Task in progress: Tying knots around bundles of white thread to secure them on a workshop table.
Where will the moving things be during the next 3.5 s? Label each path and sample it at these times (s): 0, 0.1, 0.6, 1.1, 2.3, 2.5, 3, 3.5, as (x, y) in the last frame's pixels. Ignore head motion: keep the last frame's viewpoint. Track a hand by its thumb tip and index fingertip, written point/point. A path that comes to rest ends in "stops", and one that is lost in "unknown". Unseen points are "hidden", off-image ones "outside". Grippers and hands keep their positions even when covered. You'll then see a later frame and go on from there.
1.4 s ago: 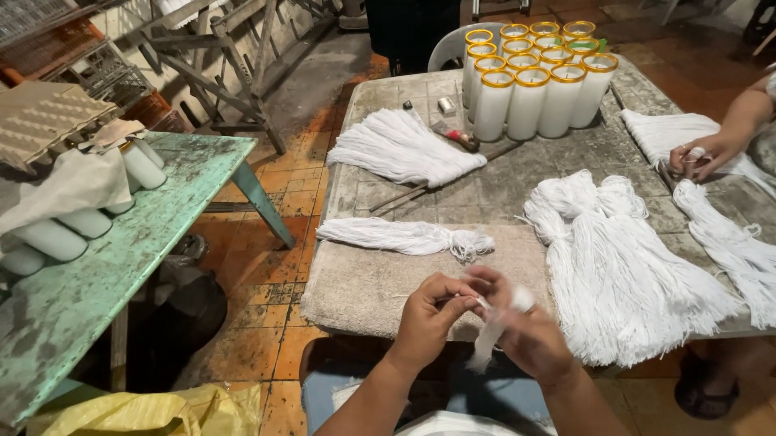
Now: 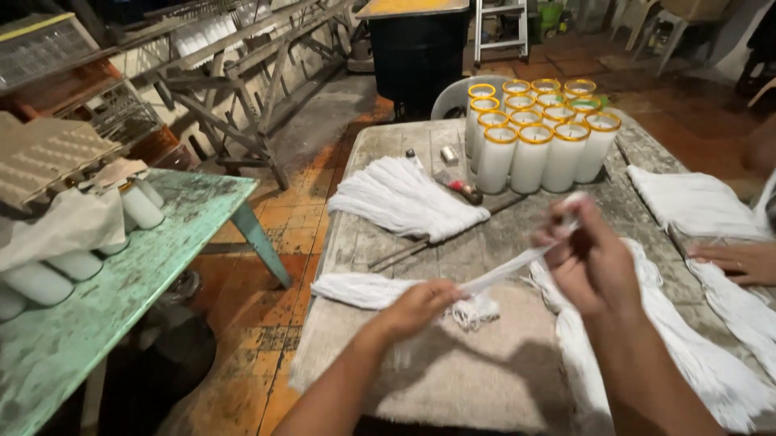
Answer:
small white thread bundle: (519, 262) (537, 254) (529, 254) (531, 249) (486, 205) (480, 199) hidden hidden
rod draped with white threads: (406, 200) (406, 200) (404, 185) (401, 188) (400, 189) (402, 184) (425, 132) (464, 211)
left hand: (462, 293)/(462, 308) (440, 257)/(442, 256) (410, 229)/(408, 221) (397, 228)/(395, 227) (409, 228)/(405, 225) (414, 222)/(400, 211) (358, 119)/(354, 105) (389, 151)/(390, 135)
right hand: (585, 201)/(572, 210) (607, 168)/(601, 176) (552, 195)/(543, 196) (526, 202)/(546, 188) (472, 218)/(490, 197) (474, 219)/(493, 186) (552, 179)/(576, 134) (488, 192)/(500, 138)

